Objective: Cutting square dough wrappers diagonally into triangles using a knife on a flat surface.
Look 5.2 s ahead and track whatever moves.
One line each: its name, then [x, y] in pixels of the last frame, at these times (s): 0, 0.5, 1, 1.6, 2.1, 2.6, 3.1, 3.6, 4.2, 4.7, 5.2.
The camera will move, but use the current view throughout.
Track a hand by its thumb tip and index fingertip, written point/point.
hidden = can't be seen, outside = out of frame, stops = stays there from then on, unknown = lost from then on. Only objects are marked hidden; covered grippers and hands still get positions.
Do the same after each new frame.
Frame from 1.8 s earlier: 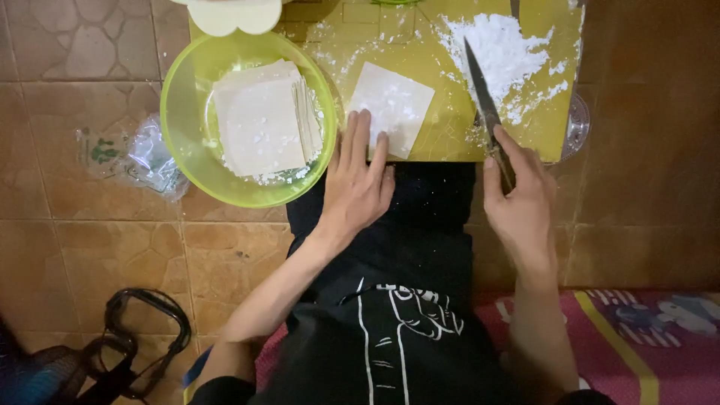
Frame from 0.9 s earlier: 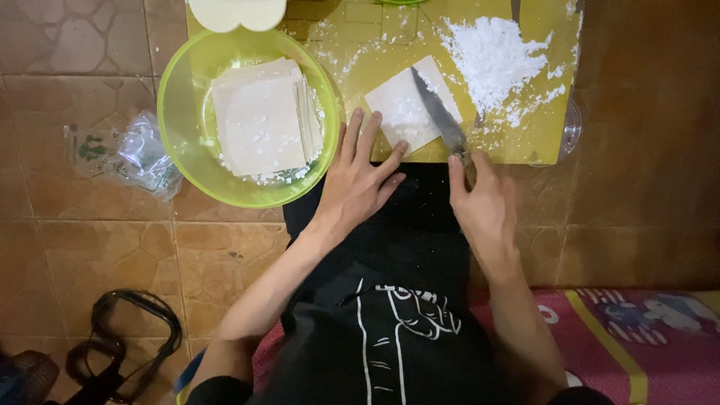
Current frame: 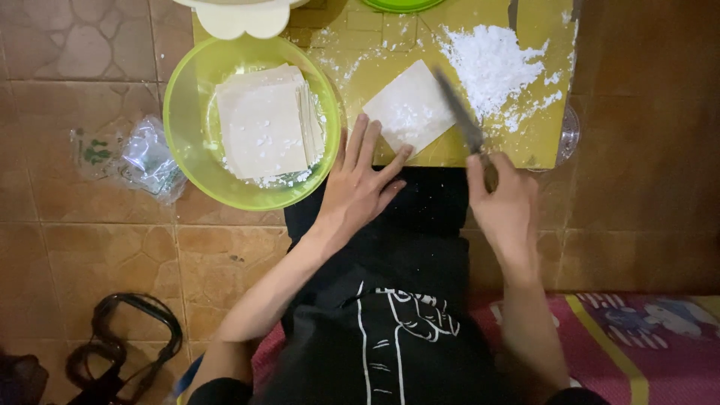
kitchen knife: [466, 125] [453, 138] [480, 126] [421, 156] [435, 145] [473, 125] [420, 152] [438, 141] [462, 129] [439, 138] [450, 132]
right hand: [466, 161]/[478, 168] [450, 173]/[464, 177] [482, 160]/[488, 160] [432, 182]/[446, 200] [442, 177]/[453, 195] [472, 157]/[477, 171] [429, 180]/[443, 198] [442, 176]/[453, 197] [459, 164]/[471, 179] [436, 175]/[455, 175] [448, 167]/[460, 181]

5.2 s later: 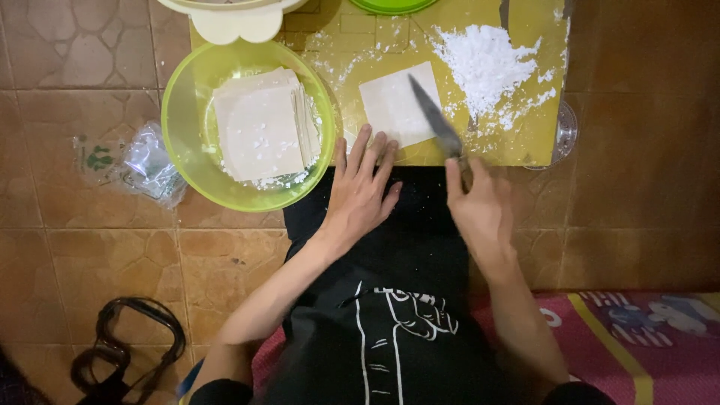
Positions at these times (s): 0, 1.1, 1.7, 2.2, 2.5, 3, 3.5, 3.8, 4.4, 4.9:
kitchen knife: [444, 132] [449, 130] [491, 117] [508, 116] [462, 132] [435, 139] [451, 135] [455, 137] [432, 148] [449, 135]
square dough wrapper: [402, 107] [397, 102] [397, 108] [421, 108] [415, 111] [412, 110] [411, 111] [412, 111] [401, 112] [403, 113]
left hand: [401, 183]/[396, 143] [414, 186]/[411, 146] [397, 161]/[414, 138] [403, 109]/[391, 81] [400, 160]/[407, 133] [409, 170]/[406, 146] [406, 171]/[406, 146] [406, 170]/[406, 146] [425, 181]/[418, 147] [417, 176]/[417, 143]
right hand: [443, 166]/[456, 179] [452, 159]/[468, 171] [493, 151]/[490, 163] [513, 152]/[504, 170] [456, 168]/[467, 179] [439, 167]/[449, 189] [456, 163]/[466, 181] [453, 166]/[465, 179] [438, 176]/[449, 180] [453, 162]/[464, 182]

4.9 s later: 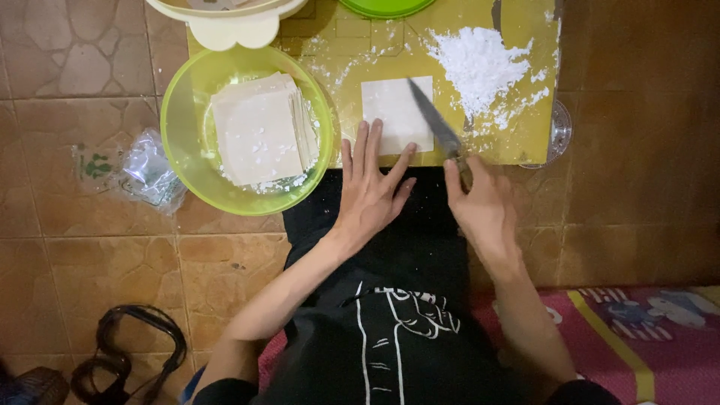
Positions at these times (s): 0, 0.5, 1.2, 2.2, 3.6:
kitchen knife: [444, 135] [410, 151] [413, 136] [444, 136] [473, 133]
left hand: [414, 176]/[413, 144] [396, 177]/[385, 145] [392, 177]/[383, 149] [409, 187]/[402, 154] [401, 168]/[398, 155]
right hand: [449, 162]/[461, 181] [416, 179]/[430, 193] [421, 165]/[434, 176] [441, 166]/[455, 176] [474, 162]/[485, 166]

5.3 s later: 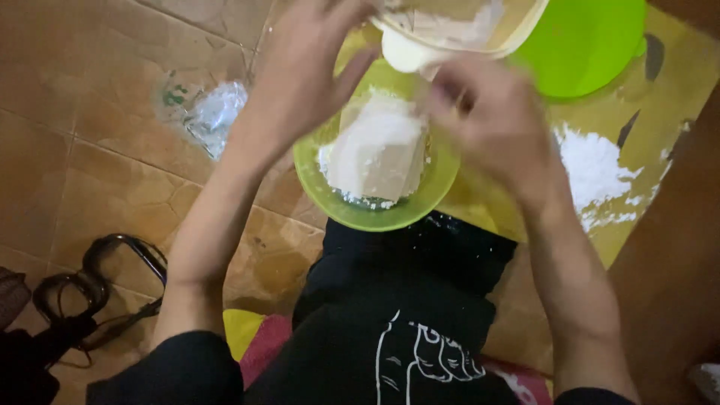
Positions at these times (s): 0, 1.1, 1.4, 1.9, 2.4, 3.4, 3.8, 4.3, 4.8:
kitchen knife: hidden [559, 189] [559, 189] [559, 189] [559, 189] [559, 189] [560, 191] [516, 198] [520, 198]
square dough wrapper: [375, 152] [377, 138] [378, 138] [378, 132] [410, 154] [504, 169] stops
left hand: [362, 80]/[356, 55] [351, 180]/[354, 151] [350, 179]/[353, 161] [350, 157]/[351, 161] [357, 173]/[385, 131] [484, 203]/[498, 179] [488, 232]/[502, 200] [481, 230]/[496, 206] [477, 227]/[494, 205]
right hand: [420, 91]/[422, 81] [385, 176]/[389, 174] [384, 179]/[387, 176] [398, 163]/[395, 155] [451, 179]/[451, 171] [582, 214]/[601, 191] [560, 243]/[571, 212] [524, 235]/[528, 209] [530, 238]/[535, 214]

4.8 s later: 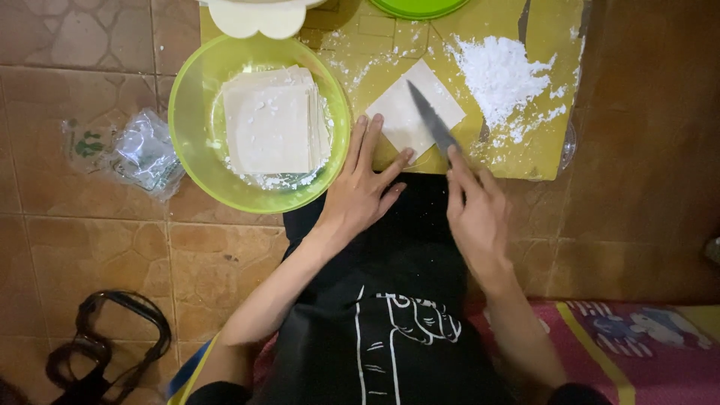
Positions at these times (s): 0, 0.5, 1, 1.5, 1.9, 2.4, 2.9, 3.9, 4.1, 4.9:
kitchen knife: [443, 137] [468, 127] [444, 134] [424, 142] [446, 124] [442, 144] [471, 135] [434, 149] [429, 151] [476, 125]
square dough wrapper: [415, 110] [416, 109] [416, 108] [414, 109] [415, 108] [414, 111] [416, 110] [408, 114] [407, 113] [400, 113]
left hand: [404, 180]/[410, 152] [403, 181]/[411, 152] [399, 179]/[410, 151] [398, 178]/[410, 150] [398, 179]/[410, 151] [397, 179]/[412, 150] [400, 179]/[411, 149] [414, 181]/[395, 138] [414, 180]/[395, 139] [415, 186]/[403, 147]
right hand: [455, 173]/[455, 147] [475, 165]/[476, 139] [449, 174]/[446, 147] [440, 176]/[436, 145] [447, 168]/[443, 143] [451, 176]/[449, 152] [475, 172]/[475, 146] [442, 188]/[442, 162] [438, 188]/[439, 162] [481, 168]/[483, 143]

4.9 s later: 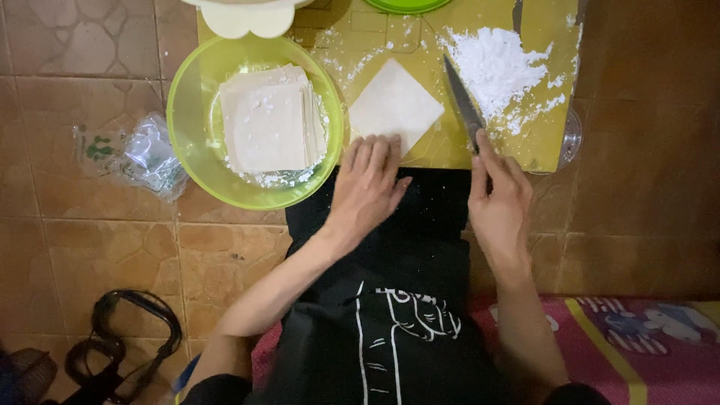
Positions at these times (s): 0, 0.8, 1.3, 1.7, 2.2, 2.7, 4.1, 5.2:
kitchen knife: [471, 119] [433, 145] [456, 126] [431, 153] [452, 143] [418, 149] [483, 124] [441, 141]
square dough wrapper: [395, 109] [402, 117] [401, 119] [406, 121] [406, 120] [407, 117] [407, 120] [412, 108]
left hand: [412, 182]/[399, 143] [412, 182]/[397, 143] [412, 185]/[400, 145] [410, 190]/[399, 153] [407, 193]/[398, 154] [409, 196]/[401, 154] [392, 167]/[398, 158] [408, 183]/[405, 157]
right hand: [475, 161]/[477, 136] [444, 181]/[442, 154] [461, 166]/[462, 138] [442, 186]/[441, 161] [453, 186]/[454, 158] [430, 184]/[428, 159] [492, 163]/[495, 136] [449, 181]/[446, 156]

